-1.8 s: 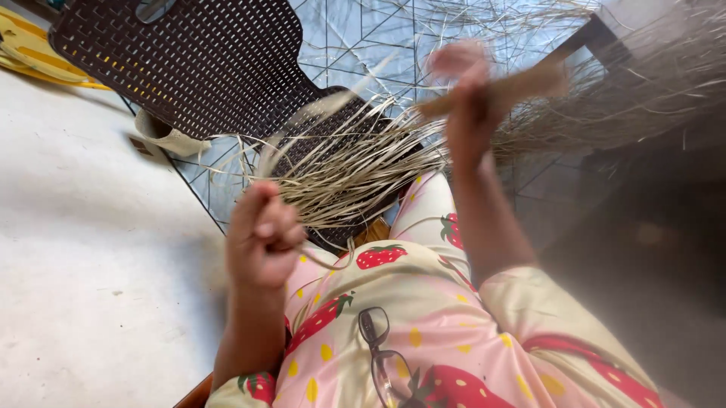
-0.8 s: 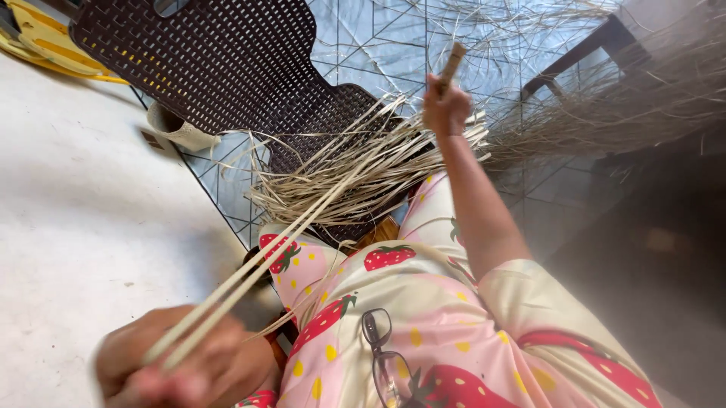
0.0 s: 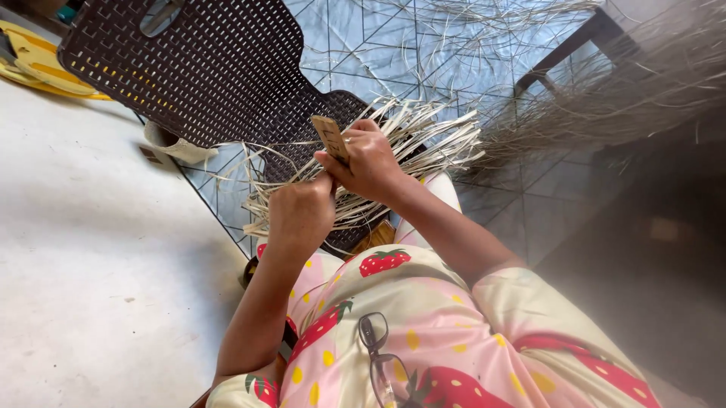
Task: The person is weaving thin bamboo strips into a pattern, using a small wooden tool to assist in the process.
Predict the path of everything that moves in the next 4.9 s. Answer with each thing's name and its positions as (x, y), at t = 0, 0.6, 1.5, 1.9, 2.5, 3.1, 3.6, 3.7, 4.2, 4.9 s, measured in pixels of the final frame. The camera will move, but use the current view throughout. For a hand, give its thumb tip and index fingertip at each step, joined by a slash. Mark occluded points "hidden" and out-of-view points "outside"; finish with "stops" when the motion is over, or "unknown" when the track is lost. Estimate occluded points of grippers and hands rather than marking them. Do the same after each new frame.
flat wooden scraping tool: (334, 144) (400, 91) (316, 161) (334, 128) (441, 98) (387, 207) (364, 189) (358, 173) (364, 84) (393, 173)
thin folded bamboo strip: (334, 185) (286, 203) (321, 204) (326, 200) (285, 222) (346, 210) (343, 220) (345, 222) (329, 178) (302, 168)
left hand: (328, 184)/(325, 195) (181, 283)/(195, 276) (324, 209)/(326, 221) (323, 242)/(315, 264) (91, 363)/(79, 383) (326, 196)/(339, 204) (317, 197)/(331, 204) (319, 196)/(333, 203) (318, 238)/(335, 248) (285, 200)/(309, 205)
right hand: (319, 155)/(344, 170) (386, 99)/(404, 117) (307, 178)/(328, 190) (325, 143)/(341, 161) (421, 99)/(449, 70) (349, 212)/(325, 194) (325, 197)/(310, 193) (318, 198)/(312, 191) (344, 88)/(343, 119) (374, 176)/(338, 162)

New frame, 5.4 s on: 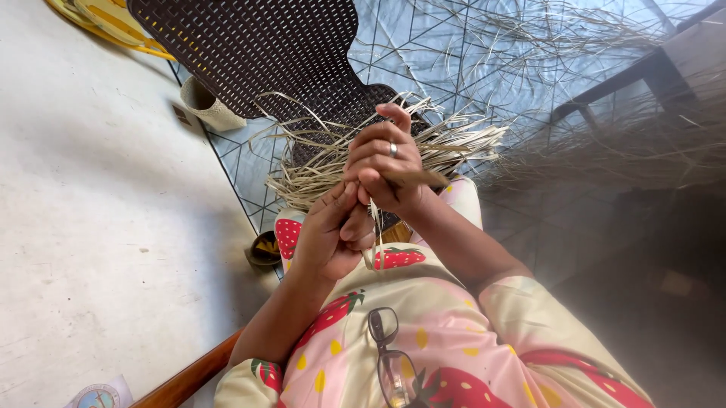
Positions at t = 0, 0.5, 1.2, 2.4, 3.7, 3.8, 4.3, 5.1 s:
flat wooden scraping tool: (408, 178) (480, 57) (362, 160) (414, 102) (511, 124) (516, 120) (381, 132) (527, 105)
thin folded bamboo strip: (374, 213) (399, 164) (348, 190) (295, 172) (304, 96) (364, 124) (365, 163) (351, 168)
left hand: (350, 187)/(366, 198) (359, 253)/(367, 266) (340, 200)/(339, 206) (211, 215)/(195, 184) (259, 168)/(272, 158) (323, 155)/(332, 147) (363, 166)/(361, 174) (296, 223)/(293, 242)
right hand: (362, 180)/(344, 180) (470, 43)/(453, 55) (345, 175)/(362, 179) (401, 109)/(407, 133) (503, 111)/(489, 122) (512, 103)/(494, 105) (361, 140)/(380, 162) (519, 93)/(499, 113)

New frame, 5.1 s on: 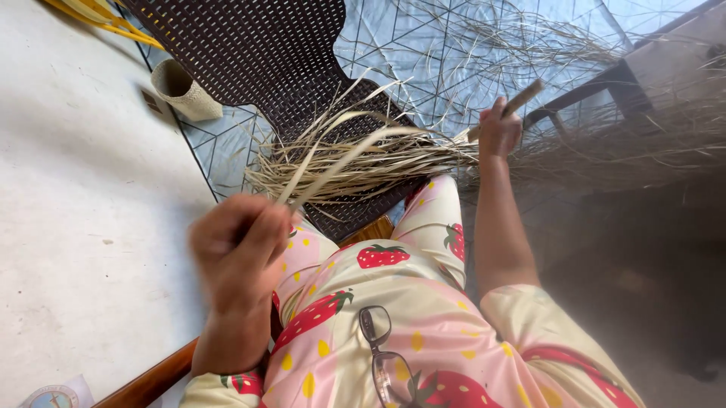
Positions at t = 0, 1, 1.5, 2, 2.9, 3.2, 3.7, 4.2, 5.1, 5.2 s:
flat wooden scraping tool: (506, 110) (427, 113) (467, 105) (478, 117) (443, 103) (474, 132) (449, 132) (448, 98) (410, 114) (404, 123)
thin folded bamboo strip: (346, 156) (381, 146) (357, 177) (343, 107) (374, 159) (377, 178) (371, 120) (378, 146) (351, 130) (353, 131)
left hand: (288, 210)/(284, 230) (375, 170)/(377, 183) (264, 249)/(279, 257) (326, 133)/(336, 142) (339, 197)/(340, 212) (312, 217)/(321, 228) (349, 145)/(346, 153) (307, 175)/(315, 183) (295, 142)/(312, 151) (315, 136)/(324, 155)
right hand: (500, 98)/(480, 116) (404, 99)/(388, 117) (458, 92)/(446, 107) (469, 100)/(441, 112) (428, 95)/(424, 107) (464, 121)/(455, 137) (427, 118)/(408, 126) (433, 89)/(428, 105) (388, 109)/(384, 120) (383, 115)/(366, 118)

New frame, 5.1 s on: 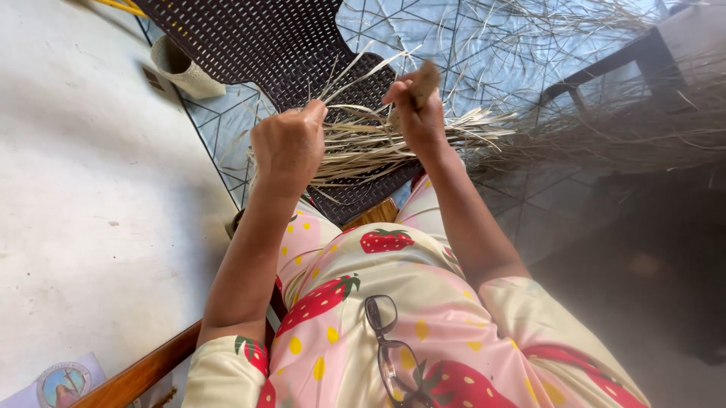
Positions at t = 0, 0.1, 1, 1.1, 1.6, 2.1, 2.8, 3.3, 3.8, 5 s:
flat wooden scraping tool: (417, 91) (410, 101) (533, 113) (513, 86) (503, 64) (418, 86) (455, 105) (553, 90) (525, 84) (380, 134)
thin folded bamboo strip: (354, 109) (356, 111) (319, 121) (333, 94) (381, 91) (249, 124) (347, 114) (323, 81) (342, 111) (385, 159)
left hand: (295, 123)/(312, 132) (316, 116)/(326, 137) (223, 157)/(224, 168) (275, 117)/(274, 127) (264, 130)/(262, 128) (333, 118)/(350, 118) (252, 98)/(251, 114) (264, 99)/(245, 121) (282, 142)/(276, 132) (342, 135)/(365, 115)
right hand: (394, 86)/(390, 98) (388, 92)/(370, 96) (521, 112)/(518, 126) (497, 84)/(489, 87) (498, 66)/(503, 56) (402, 77)/(380, 101) (446, 104)/(446, 109) (541, 89)/(531, 96) (508, 77)/(493, 105) (364, 136)/(369, 166)

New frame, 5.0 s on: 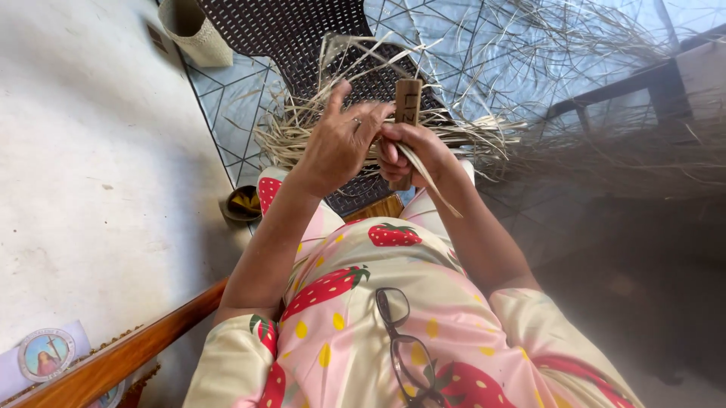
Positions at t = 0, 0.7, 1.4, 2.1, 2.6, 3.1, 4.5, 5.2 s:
flat wooden scraping tool: (405, 127) (441, 109) (470, 102) (478, 99) (387, 129) (455, 95) (359, 134) (365, 132)
thin folded bamboo strip: (406, 153) (392, 119) (406, 122) (398, 140) (368, 138) (403, 111) (359, 150) (362, 149)
left hand: (368, 123)/(397, 105) (373, 134)/(382, 144) (371, 150)/(373, 157) (376, 156)/(380, 165) (371, 149)/(372, 154) (372, 152)/(376, 160) (361, 150)/(365, 161) (363, 147)/(370, 156)
right hand: (388, 127)/(389, 158) (400, 117)/(406, 105) (445, 101)/(443, 90) (444, 104)/(454, 102) (375, 120)/(378, 122) (423, 97)/(428, 96) (350, 139)/(366, 142) (354, 136)/(368, 139)

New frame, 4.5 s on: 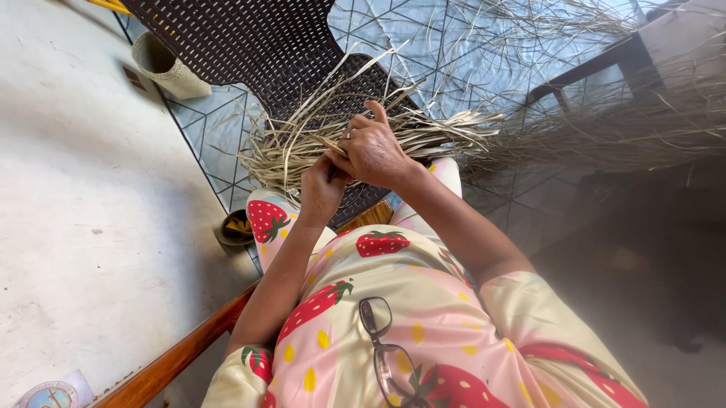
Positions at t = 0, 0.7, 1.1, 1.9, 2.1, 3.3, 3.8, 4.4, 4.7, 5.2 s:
flat wooden scraping tool: (336, 146) (341, 144) (343, 131) (370, 151) (392, 101) (394, 93) (378, 167) (490, 84) (365, 147) (354, 137)
thin folded bamboo strip: (338, 162) (341, 161) (345, 159) (349, 170) (367, 150) (372, 152) (353, 187) (385, 177) (355, 174) (351, 170)
left hand: (340, 161)/(346, 172) (342, 159)/(350, 167) (343, 162)/(348, 172) (342, 161)/(345, 166) (357, 173)/(360, 180) (357, 189)/(360, 197) (340, 162)/(344, 168) (344, 207)/(342, 218) (352, 175)/(357, 178) (348, 183)/(349, 187)
right hand: (327, 153)/(344, 153) (331, 150)/(346, 150) (334, 145)/(355, 151) (349, 147)/(351, 154) (388, 97)/(380, 107) (386, 96)/(393, 91) (357, 159)/(340, 144) (495, 58)/(471, 76) (351, 158)/(370, 163) (343, 145)/(359, 158)

